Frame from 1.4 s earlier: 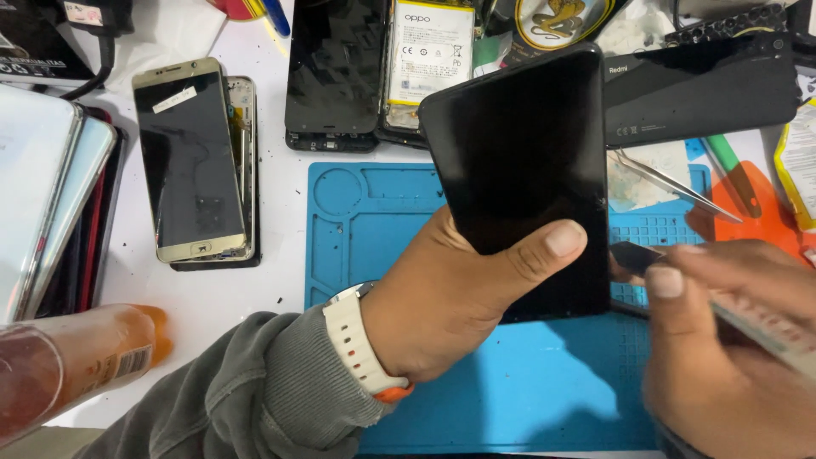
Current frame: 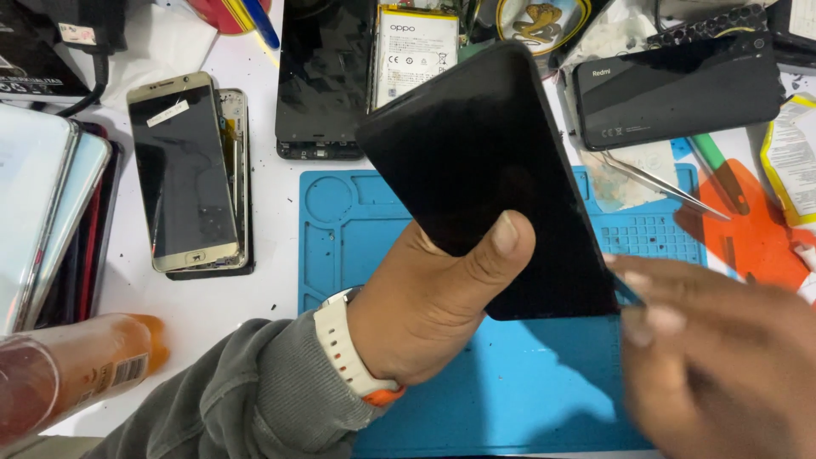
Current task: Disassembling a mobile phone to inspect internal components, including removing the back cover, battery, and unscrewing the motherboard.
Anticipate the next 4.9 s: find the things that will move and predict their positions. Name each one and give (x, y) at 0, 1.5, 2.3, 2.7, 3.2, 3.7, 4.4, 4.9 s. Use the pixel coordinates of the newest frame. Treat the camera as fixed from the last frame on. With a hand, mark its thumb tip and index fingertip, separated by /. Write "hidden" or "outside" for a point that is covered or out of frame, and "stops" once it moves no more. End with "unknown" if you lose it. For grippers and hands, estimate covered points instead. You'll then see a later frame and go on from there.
black smartphone body: (491, 189) (483, 228) (498, 237) (484, 231) (480, 237) (487, 243) (469, 235) (490, 250)
flat metal pry tool with white label: (630, 292) (596, 318) (603, 318) (593, 289) (582, 314) (589, 318) (697, 369) (736, 335)
left hand: (521, 221)/(538, 138) (472, 191)/(416, 166) (493, 202)/(434, 190) (495, 200)/(432, 185) (500, 211)/(437, 200) (514, 217)/(443, 206) (531, 250)/(440, 197) (555, 289)/(468, 142)
right hand: (635, 319)/(634, 299) (592, 376)/(611, 339) (580, 318)/(578, 301) (577, 303)/(560, 290) (556, 340)/(563, 300) (572, 364)/(567, 311) (591, 301)/(590, 308) (658, 303)/(612, 316)

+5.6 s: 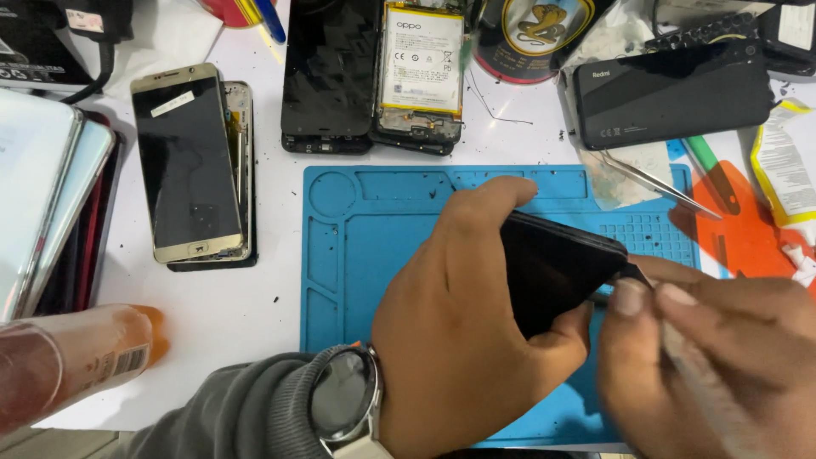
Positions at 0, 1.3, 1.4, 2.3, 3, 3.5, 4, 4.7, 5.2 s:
black smartphone body: (551, 270) (608, 294) (607, 295) (593, 257) (602, 258) (599, 264) (545, 264) (538, 245) (538, 280)
flat metal pry tool with white label: (695, 370) (689, 327) (734, 323) (741, 323) (735, 373) (753, 287) (752, 294) (718, 334) (715, 254)
left hand: (571, 304)/(519, 186) (561, 274)/(602, 213) (563, 272)/(606, 218) (504, 238)/(538, 241) (517, 239)/(542, 249) (524, 280)/(561, 242) (498, 291)/(487, 269) (493, 290)/(477, 267) (499, 310)/(491, 279)
right hand: (637, 292)/(664, 296) (638, 298)/(658, 315) (650, 273)/(673, 287) (662, 301)/(690, 282) (650, 306)/(679, 304) (683, 276)/(701, 255) (672, 294)/(664, 251) (649, 282)/(608, 241) (649, 274)/(644, 240)

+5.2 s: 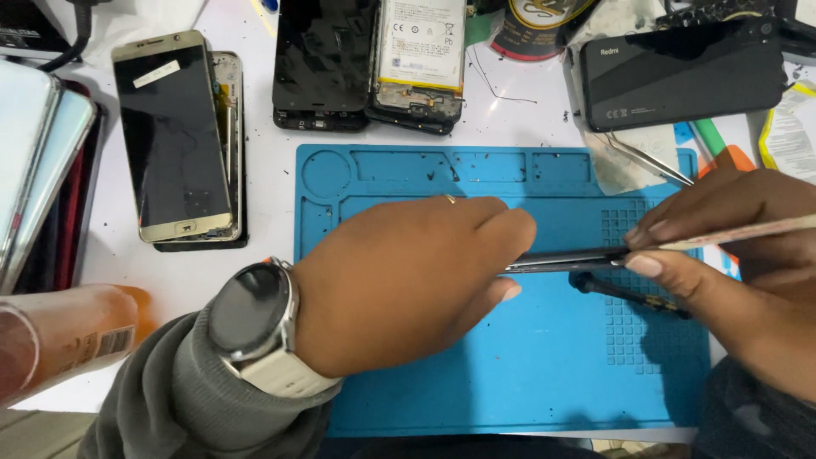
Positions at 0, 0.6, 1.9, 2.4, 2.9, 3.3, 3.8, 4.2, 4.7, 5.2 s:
black smartphone body: (542, 261) (513, 268) (533, 221) (579, 308) (595, 293) (606, 291) (605, 292) (604, 287) (604, 285) (607, 265)
flat metal pry tool with white label: (727, 236) (668, 365) (714, 265) (718, 395) (707, 403) (723, 377) (702, 369) (690, 372) (741, 400) (696, 195)
left hand: (500, 292)/(493, 260) (491, 298)/(483, 274) (506, 245)/(495, 238) (544, 284)/(606, 271) (575, 299)/(614, 270) (570, 290)/(617, 266) (559, 282)/(616, 268) (558, 282)/(617, 253) (553, 284)/(612, 243) (588, 279)/(599, 238)
right hand: (656, 257)/(652, 222) (604, 356)/(554, 306) (614, 251)/(635, 246) (643, 353)/(696, 356) (649, 364)/(693, 349) (687, 356)/(679, 283) (704, 359)/(665, 285) (671, 354)/(651, 295) (637, 316)/(666, 319) (783, 273)/(735, 225)

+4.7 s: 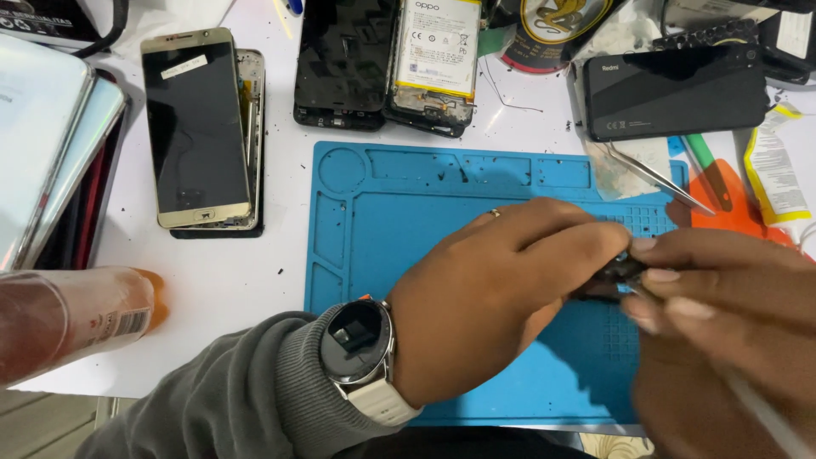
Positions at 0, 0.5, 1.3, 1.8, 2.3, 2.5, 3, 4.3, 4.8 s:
black smartphone body: (609, 278) (615, 257) (544, 223) (541, 229) (464, 229) (440, 204) (450, 206) (509, 243) (508, 240)
black phone back cover: hidden (639, 251) (583, 210) (592, 193) (560, 225) (563, 239) (550, 285) stops
white and blue phone battery: hidden hidden hidden hidden (470, 245) (445, 223) (458, 224) (505, 277) (505, 274)
flat metal pry tool with white label: (733, 380) (692, 200) (638, 325) (733, 321) (661, 252) (619, 268) hidden (671, 234) (681, 238)
left hand: (562, 278)/(619, 239) (597, 270)/(609, 232) (574, 236)/(546, 103) (558, 185)/(520, 65) (451, 169)/(481, 101) (407, 88)/(447, 74) (466, 109)/(490, 102) (550, 213)/(577, 138) (549, 194)/(576, 132)
right hand: (639, 307)/(667, 308) (769, 269)/(726, 229) (564, 276)/(579, 228) (626, 231)/(610, 257) (599, 243)/(600, 232) (592, 262)/(581, 202) (673, 207)/(656, 203) (632, 233)/(627, 213) (702, 227)/(684, 216)

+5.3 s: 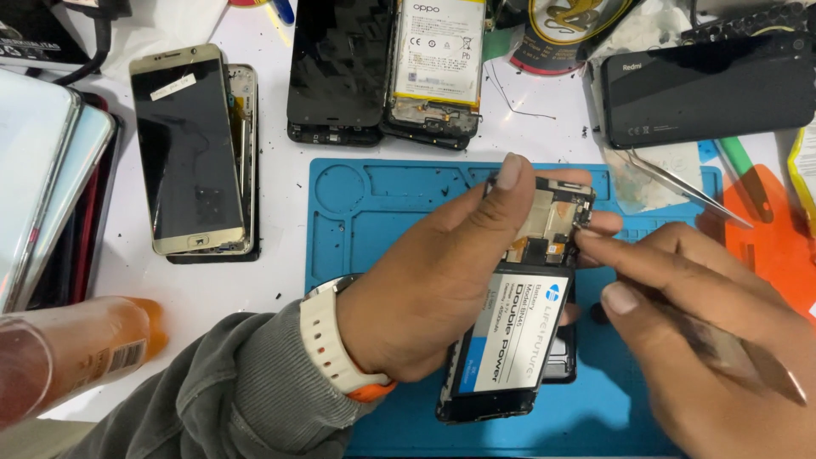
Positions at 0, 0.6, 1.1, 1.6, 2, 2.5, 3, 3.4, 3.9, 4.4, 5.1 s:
black smartphone body: (516, 296) (502, 284) (444, 216) (442, 216) (451, 212) (484, 250) (499, 285) (497, 343) (492, 364) (502, 346) (483, 299)
white and blue phone battery: (513, 331) (524, 335) (580, 278) (570, 303) stops
flat metal pry tool with white label: (720, 351) (679, 273) (715, 231) (682, 239) (658, 245) stops
black and yellow screwdriver: (630, 325) (630, 325) (630, 325) (630, 325) (630, 325) (703, 248) (786, 209) (627, 280) (589, 347) (587, 334) (793, 124)
left hand: (521, 165)/(598, 204) (499, 154)/(572, 169) (359, 91)/(464, 82) (351, 89)/(454, 73) (357, 83)/(471, 64) (404, 105)/(529, 112) (433, 127)/(562, 151) (465, 145)/(582, 202) (506, 186)/(620, 274) (520, 184)/(600, 293) (464, 128)/(559, 176)
right hand: (612, 281)/(583, 227) (622, 278)/(616, 282) (647, 249)/(667, 197) (605, 249)/(606, 220) (631, 277)/(647, 226) (669, 271)/(670, 257) outside/(770, 167) (574, 286)/(575, 225) (573, 328)/(536, 314) (587, 322)/(539, 317) (714, 145)/(687, 154)

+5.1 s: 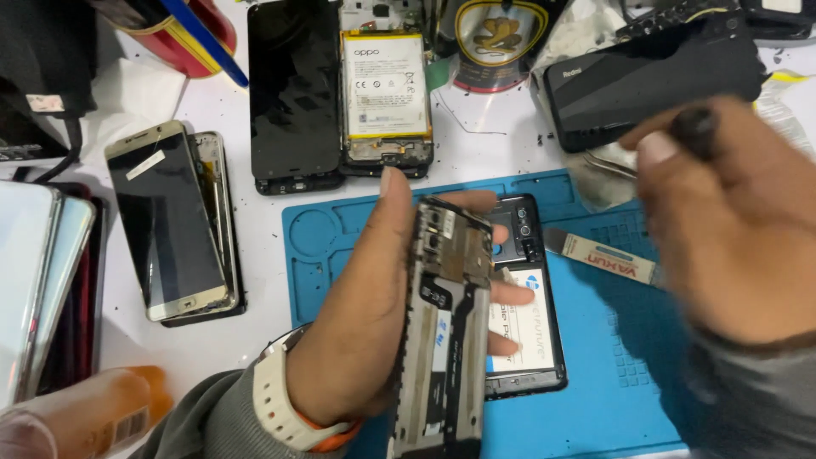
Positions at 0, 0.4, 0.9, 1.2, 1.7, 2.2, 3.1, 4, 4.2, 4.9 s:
black smartphone body: (444, 329) (445, 310) (465, 306) (470, 310) (471, 312) (471, 314) (462, 321) stops
black and yellow screwdriver: (692, 131) (743, 110) (673, 237) (659, 227) (661, 240) (656, 241) (640, 245) (678, 223) (684, 223) (703, 211)
left hand: (396, 175)/(504, 198) (383, 176)/(481, 172) (405, 181)/(500, 174) (422, 188)/(515, 191) (428, 190)/(519, 194) (428, 193)/(519, 193) (425, 191)/(513, 206) (419, 196)/(509, 206) (422, 196)/(508, 206) (414, 194)/(503, 206)
right hand: (645, 147)/(626, 157) (687, 121)/(688, 81) (729, 248)/(664, 195) (716, 235)/(662, 181) (659, 251)/(658, 203) (702, 238)/(647, 194) (612, 263)/(600, 197) (625, 265)/(803, 128) (635, 241)/outside (668, 253)/outside

